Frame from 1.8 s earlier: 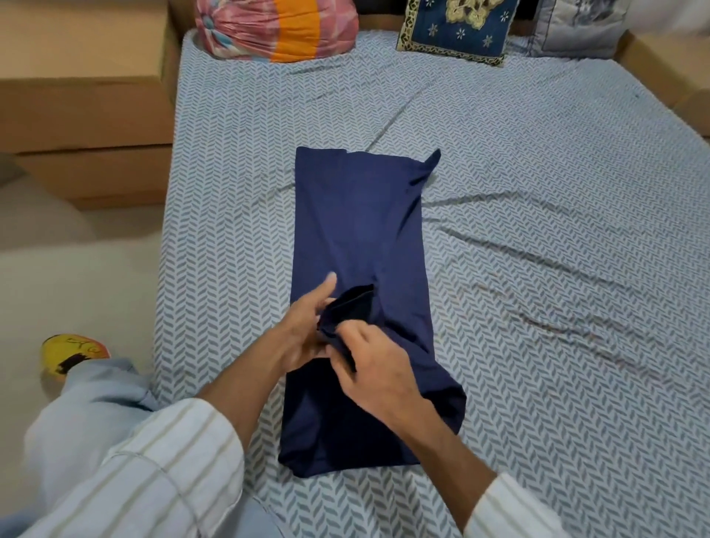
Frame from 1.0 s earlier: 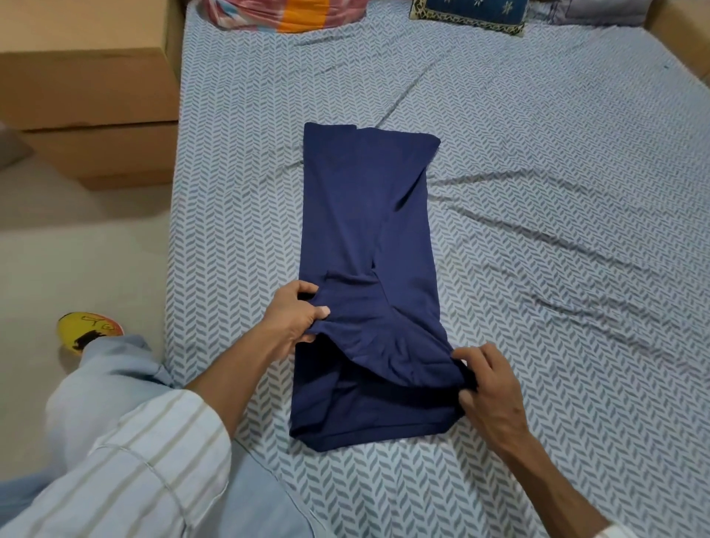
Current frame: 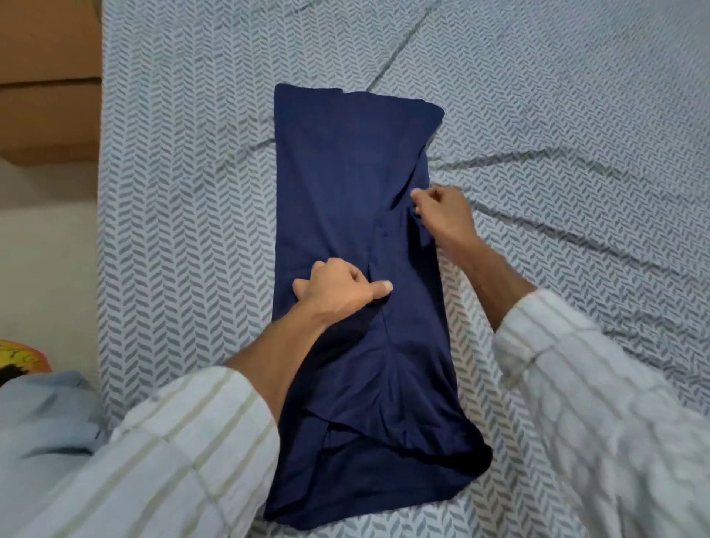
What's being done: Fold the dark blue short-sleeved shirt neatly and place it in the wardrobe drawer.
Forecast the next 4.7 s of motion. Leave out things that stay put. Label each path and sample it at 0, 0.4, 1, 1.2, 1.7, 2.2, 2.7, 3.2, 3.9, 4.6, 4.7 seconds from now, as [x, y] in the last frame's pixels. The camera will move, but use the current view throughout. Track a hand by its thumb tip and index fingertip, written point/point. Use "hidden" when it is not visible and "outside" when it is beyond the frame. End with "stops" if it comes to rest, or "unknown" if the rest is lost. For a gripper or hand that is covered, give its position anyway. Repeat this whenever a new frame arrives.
dark blue short-sleeved shirt: [366, 311] [365, 290] [358, 283] [359, 285] [357, 313] [351, 327] [356, 331] [360, 320] [350, 272] [354, 240] [348, 230]
left hand: [391, 280]/[360, 300] [377, 292]/[356, 298] [368, 300]/[346, 306] [369, 299]/[346, 307] [372, 307]/[352, 295] [330, 401]/[279, 370] [298, 421]/[287, 411] [286, 331]/[265, 337] [297, 109]/[282, 133] [298, 100]/[297, 92] [300, 95]/[294, 92]
right hand: [414, 188]/[415, 210] [417, 123]/[425, 116] [349, 98]/[347, 110] [343, 133]/[340, 104] [385, 273]/[382, 245] [408, 452]/[402, 411] [479, 446]/[449, 412] [434, 290]/[437, 283] [370, 123]/[379, 125] [381, 88]/[380, 94] [384, 93]/[381, 96]

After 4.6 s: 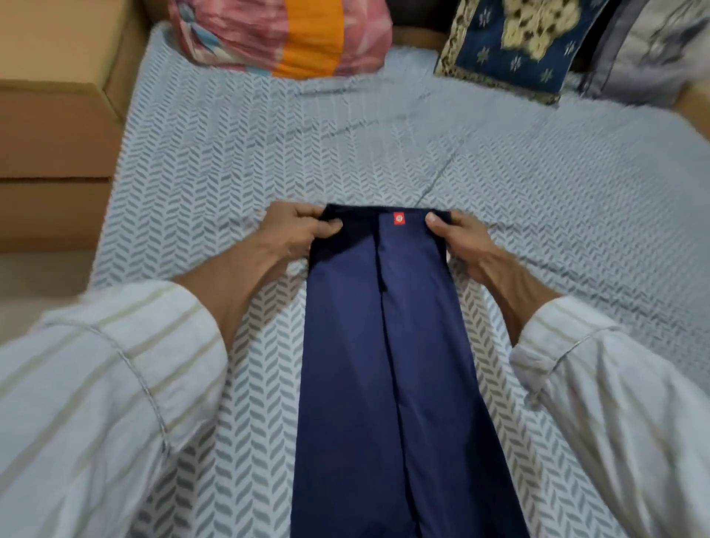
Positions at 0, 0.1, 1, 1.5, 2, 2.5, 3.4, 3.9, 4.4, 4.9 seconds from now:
dark blue short-sleeved shirt: [394, 399] [392, 394] [421, 510] [414, 534] outside [417, 529] outside outside outside outside
left hand: [338, 233]/[336, 223] [345, 234]/[336, 226] [333, 356]/[306, 322] [359, 368]/[316, 380] [318, 433]/[293, 448] [333, 404]/[298, 405] [348, 503]/[360, 465] outside outside outside
right hand: [425, 222]/[422, 226] [434, 231]/[427, 231] [486, 399]/[485, 363] [448, 350]/[454, 355] [470, 410]/[458, 389] [458, 339]/[458, 356] [558, 447]/[580, 409] outside outside outside

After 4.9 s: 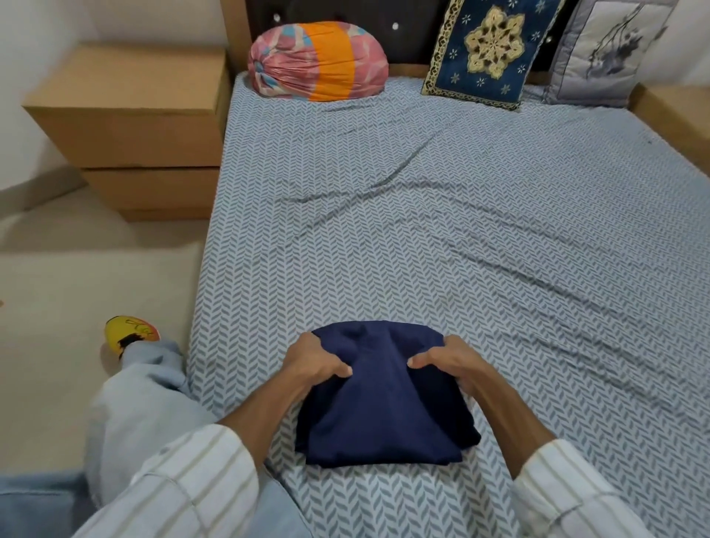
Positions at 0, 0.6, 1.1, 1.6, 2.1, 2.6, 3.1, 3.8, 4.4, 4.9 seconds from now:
dark blue short-sleeved shirt: [383, 394] [342, 286] [334, 382] [335, 383] [335, 362] [130, 358] outside outside hidden hidden
left hand: [354, 371]/[330, 352] [289, 316]/[288, 289] [242, 436]/[276, 425] [290, 358]/[269, 356] [292, 346]/[292, 339] [10, 389]/[32, 335] outside outside unknown
right hand: [407, 366]/[425, 352] [395, 311]/[398, 286] [407, 443]/[376, 424] [379, 353]/[395, 363] [377, 335]/[375, 333] [196, 291]/[195, 279] outside outside unknown

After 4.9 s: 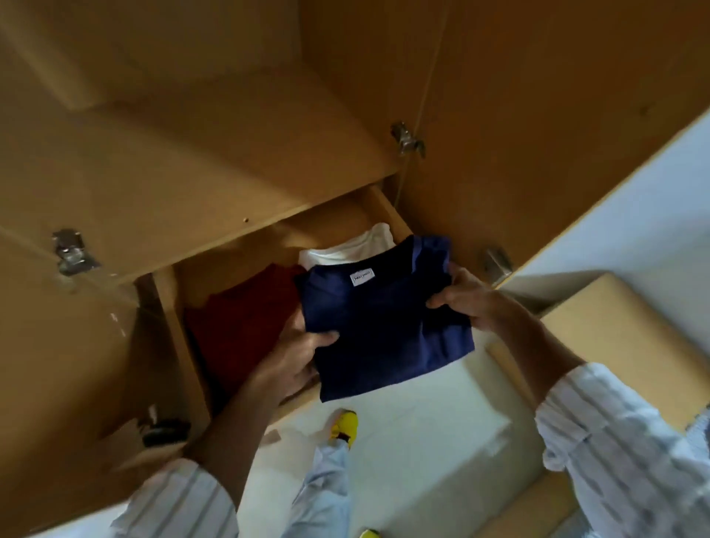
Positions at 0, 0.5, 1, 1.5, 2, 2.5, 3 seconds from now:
dark blue short-sleeved shirt: [385, 317] [358, 276] [354, 276] [353, 278] [353, 278] [356, 285] [360, 282]
left hand: [341, 336]/[336, 302] [344, 295]/[317, 272] [345, 319]/[309, 287] [343, 323]/[311, 289] [338, 321]/[312, 278] [338, 325]/[336, 298] [357, 342]/[348, 333]
right hand: [429, 309]/[422, 275] [386, 262]/[388, 226] [402, 297]/[380, 278] unknown

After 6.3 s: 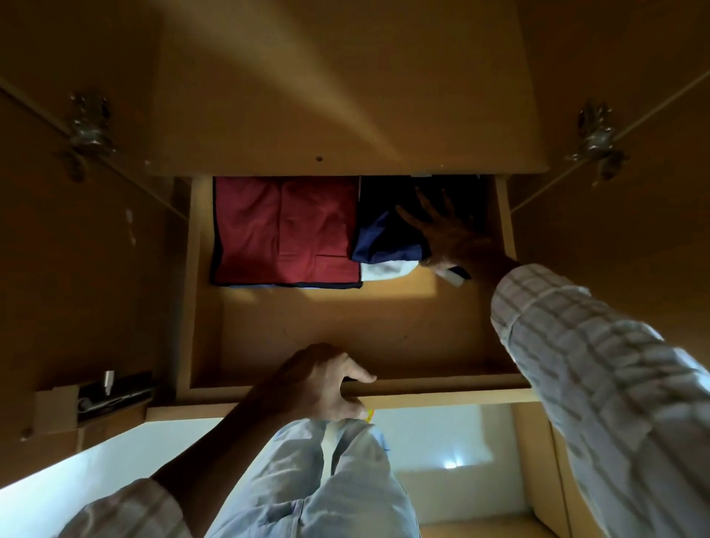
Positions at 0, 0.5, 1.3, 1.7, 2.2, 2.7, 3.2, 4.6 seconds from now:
dark blue short-sleeved shirt: [416, 220] [418, 219] [395, 188] hidden hidden hidden hidden hidden
wooden wardrobe drawer: hidden hidden [347, 258] [348, 223] [357, 195] [361, 191] [305, 191] [305, 191]
right hand: [419, 265]/[399, 204] [430, 279]/[413, 218] [441, 185]/[446, 154] [439, 177]/[446, 153] [442, 192]/[447, 148] [442, 196]/[450, 144] [504, 296]/[499, 269] [455, 141]/[442, 149]

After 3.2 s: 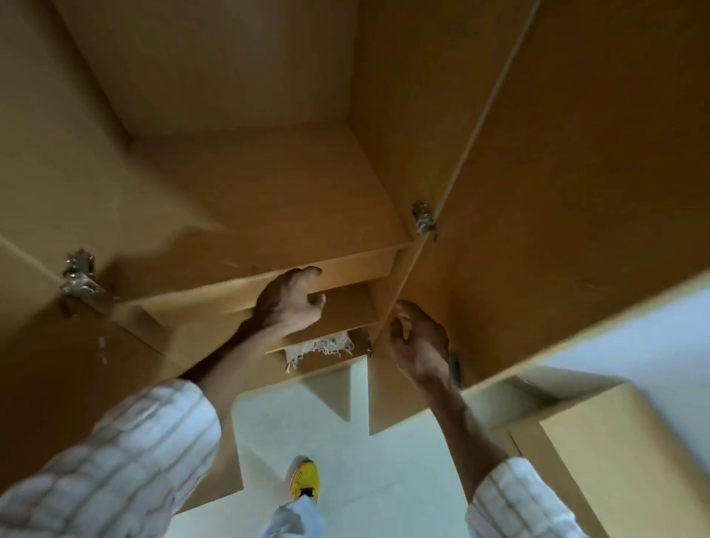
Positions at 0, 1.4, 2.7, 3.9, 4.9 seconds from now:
wooden wardrobe door with keyhole and sticker: [566, 189] [421, 53] [292, 213] [292, 213] [380, 19]
plain wooden wardrobe door with handle: [61, 377] [61, 377] outside [67, 77] [112, 66]
left hand: [327, 295]/[323, 269] [296, 132]/[287, 155] outside [171, 314]/[179, 324] [249, 166]/[241, 183]
right hand: [394, 319]/[389, 304] [313, 230]/[312, 235] outside [224, 326]/[232, 333] [305, 179]/[302, 190]

